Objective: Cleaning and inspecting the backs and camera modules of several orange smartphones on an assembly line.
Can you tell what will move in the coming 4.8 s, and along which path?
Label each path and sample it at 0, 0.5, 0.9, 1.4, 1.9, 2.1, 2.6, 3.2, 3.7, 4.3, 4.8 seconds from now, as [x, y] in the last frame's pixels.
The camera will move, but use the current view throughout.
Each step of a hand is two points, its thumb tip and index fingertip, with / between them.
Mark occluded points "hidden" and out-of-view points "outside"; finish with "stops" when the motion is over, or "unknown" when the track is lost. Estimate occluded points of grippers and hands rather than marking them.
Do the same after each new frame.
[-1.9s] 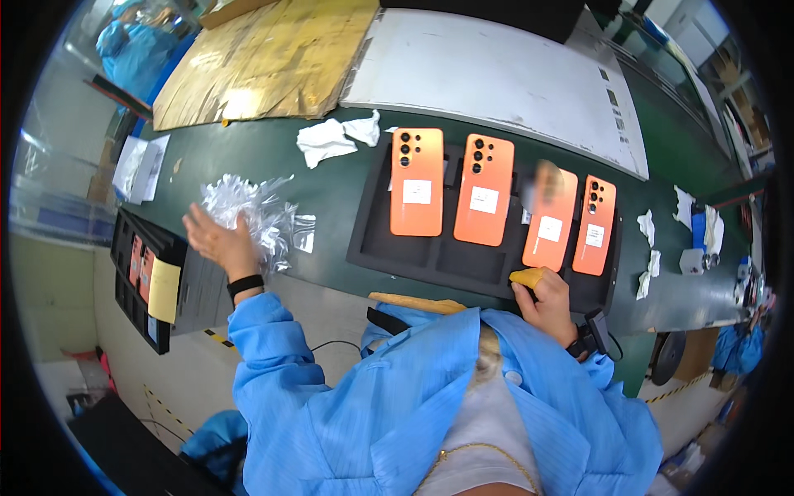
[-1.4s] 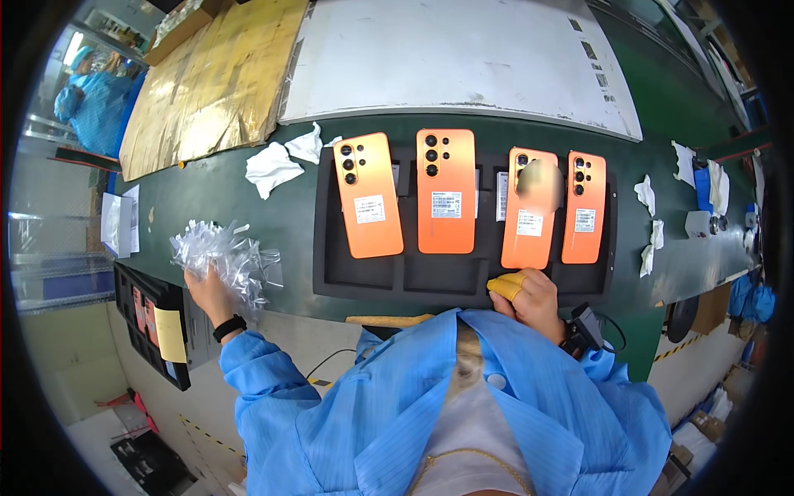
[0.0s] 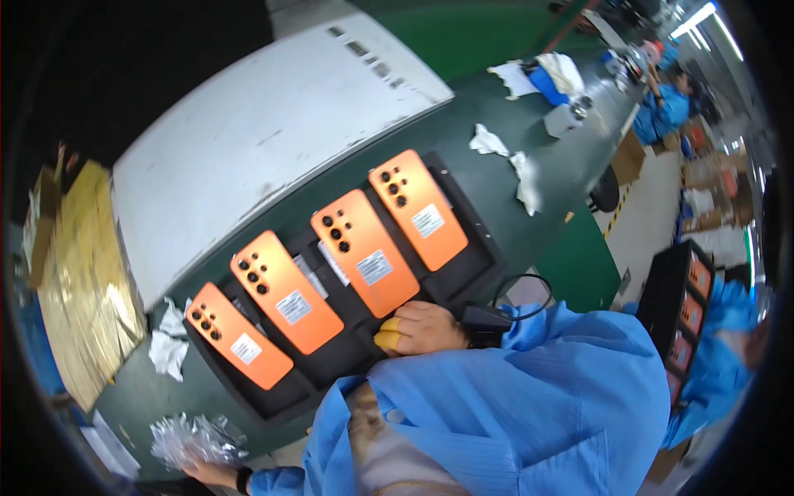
small wadded white wipe: [521, 165] [521, 165] [521, 165] [521, 165] [521, 165] [521, 165] [531, 155] [426, 306] [398, 325] [391, 308] [481, 205]
left hand: [184, 453]/[180, 457] [178, 446]/[172, 460] [174, 469]/[159, 482] [323, 372]/[310, 352] [393, 350]/[388, 330] [399, 352]/[396, 331] [405, 354]/[401, 333] [419, 321]/[414, 314] [390, 337]/[391, 327] [388, 328]/[390, 312] [355, 353]/[345, 334]
right hand: [388, 353]/[383, 343] [381, 351]/[376, 341] [516, 198]/[527, 180] [517, 197]/[514, 188] [541, 184]/[537, 171] [519, 208]/[527, 193] [532, 156]/[528, 152] [440, 293]/[414, 287] [397, 317]/[392, 307] [405, 319]/[399, 305] [488, 210]/[487, 201]

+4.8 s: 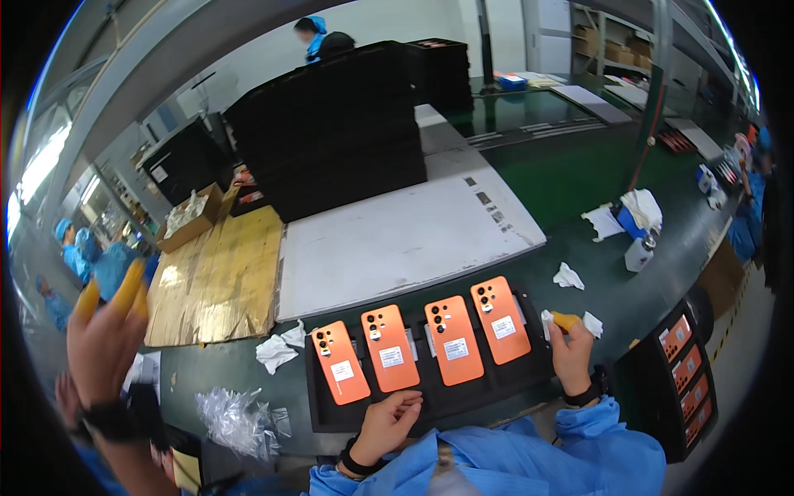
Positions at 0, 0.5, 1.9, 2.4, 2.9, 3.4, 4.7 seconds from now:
small wadded white wipe: [547, 324] [515, 346] stops
left hand: [419, 410]/[418, 397] [426, 417]/[425, 408] [482, 398]/[479, 393] [482, 394]/[475, 397] [480, 393]/[472, 397] [477, 396]/[469, 399] [478, 397]/[467, 401]
right hand: [552, 329]/[553, 321] [519, 349]/[519, 343] [507, 370]/[507, 362] stops

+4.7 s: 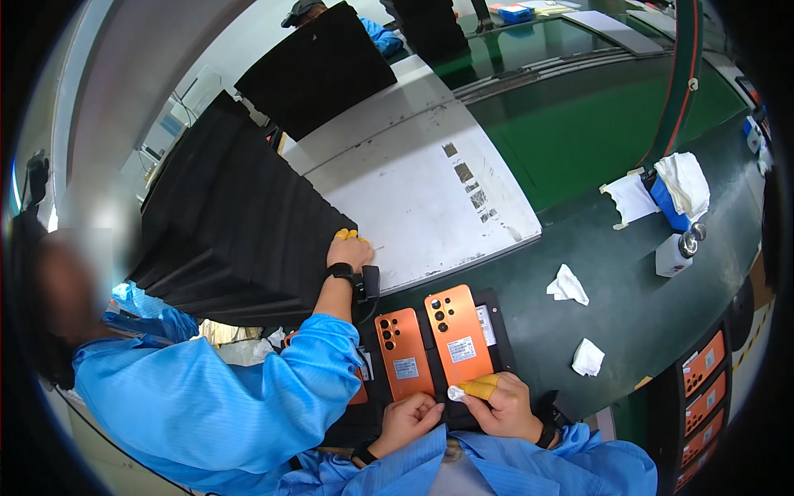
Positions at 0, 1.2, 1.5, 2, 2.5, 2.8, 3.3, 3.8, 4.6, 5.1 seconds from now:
small wadded white wipe: [455, 393] [449, 377] [435, 378] [466, 385] [469, 381] [460, 381] [587, 311] [690, 224] [633, 235] [447, 309]
left hand: [443, 411]/[432, 415] [386, 346]/[382, 344] [413, 398]/[405, 402] [453, 403]/[443, 405] [454, 406]/[445, 404] [444, 414]/[438, 410] [418, 424]/[414, 419] [418, 430]/[417, 421] [427, 437]/[429, 422] [456, 440]/[470, 404]
right hand: [464, 402]/[465, 392] [453, 388]/[454, 378] [440, 396]/[440, 384] [476, 392]/[476, 386] [480, 385]/[479, 376] [469, 389]/[469, 379] [592, 327]/[596, 318] [696, 233]/[697, 228] [637, 244]/[643, 233] [462, 319]/[452, 311]

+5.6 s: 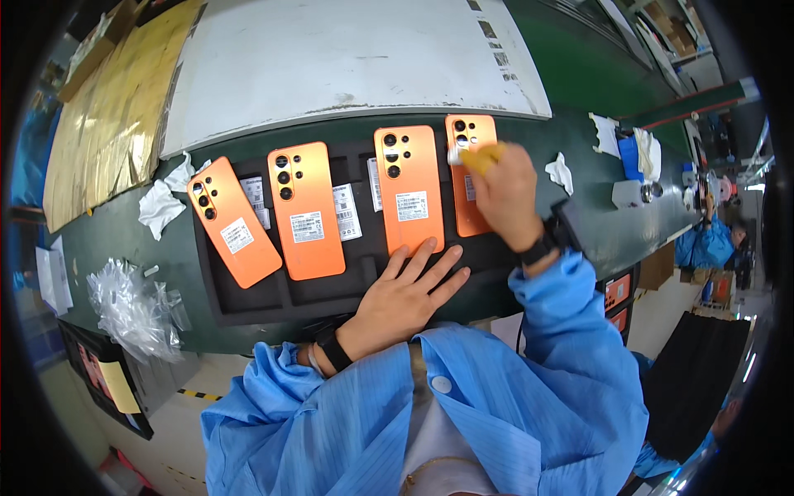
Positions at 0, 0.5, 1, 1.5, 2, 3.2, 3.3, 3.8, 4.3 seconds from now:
small wadded white wipe: [455, 155] [491, 100] [447, 111] [450, 107] [454, 108] [401, 130] [390, 126] [387, 120] [380, 120]
left hand: [431, 308]/[466, 274] [413, 334]/[431, 294] [453, 297]/[468, 228] [454, 297]/[471, 234] [454, 300]/[472, 240] [425, 300]/[438, 242] [417, 298]/[427, 240] stops
right hand: [473, 164]/[464, 155] [503, 104]/[501, 96] [461, 121]/[456, 113] [471, 114]/[465, 106] [474, 120]/[465, 110] [422, 142]/[414, 133] [410, 138]/[401, 129] [407, 121]/[397, 115] [402, 132]/[389, 124]

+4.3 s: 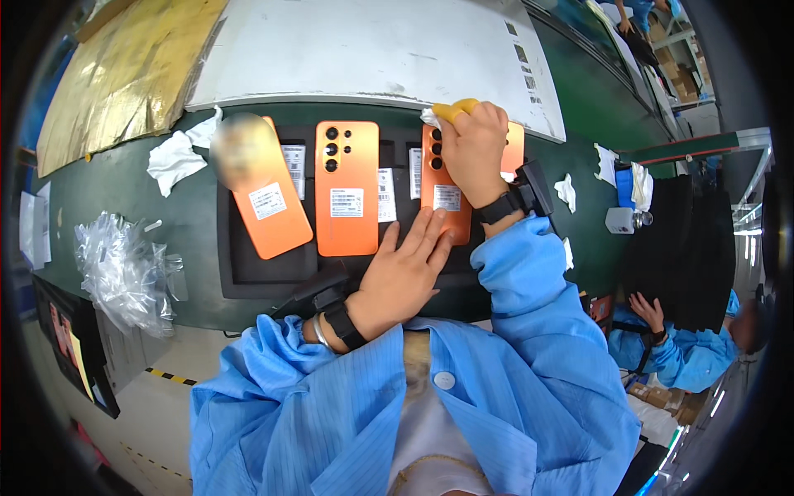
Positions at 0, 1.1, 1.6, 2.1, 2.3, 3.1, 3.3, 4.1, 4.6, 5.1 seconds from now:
small wadded white wipe: [429, 118] [427, 169] [447, 141] [504, 175] [610, 201] [632, 219] [638, 198] [338, 169] [344, 133] [340, 122]
orange smartphone: [266, 190] [266, 190] [266, 190] [266, 190] [270, 181] [269, 171] [275, 178] [280, 182] stops
left hand: [432, 292]/[451, 235] [434, 293]/[450, 240] [433, 291]/[452, 237] [386, 291]/[390, 232] [261, 247]/[230, 199] [273, 229]/[256, 188] [341, 265]/[329, 214] [389, 295]/[390, 250] [387, 291]/[391, 252] [382, 289]/[388, 252]
right hand: [447, 133]/[437, 123] [448, 182]/[439, 171] [462, 156]/[454, 145] [510, 188]/[509, 178] [613, 212]/[612, 210] [638, 224]/[637, 223] [642, 204]/[644, 200] [364, 173]/[346, 164] [368, 138]/[349, 126] [364, 134]/[348, 122]

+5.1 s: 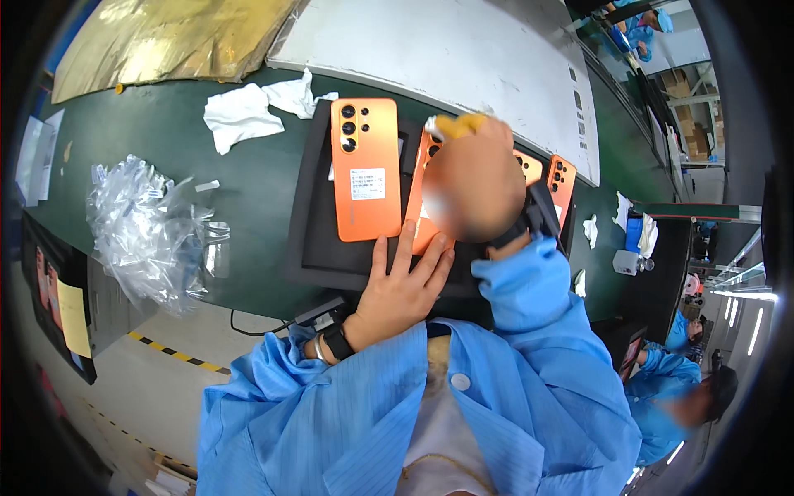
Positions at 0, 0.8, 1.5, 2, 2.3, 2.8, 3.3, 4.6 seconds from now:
small wadded white wipe: [433, 125] [441, 172] [349, 146] [352, 130] [346, 101] [343, 167] [341, 143] [411, 239]
left hand: [431, 291]/[447, 257] [430, 297]/[449, 259] [412, 279]/[394, 227] [411, 279]/[392, 228] unknown
right hand: [454, 143]/[441, 127] [454, 180]/[448, 169] [370, 150]/[356, 143] [372, 137]/[361, 128] [368, 108]/[358, 103] [367, 179]/[353, 169] [366, 155]/[349, 148] [426, 258]/[421, 238]

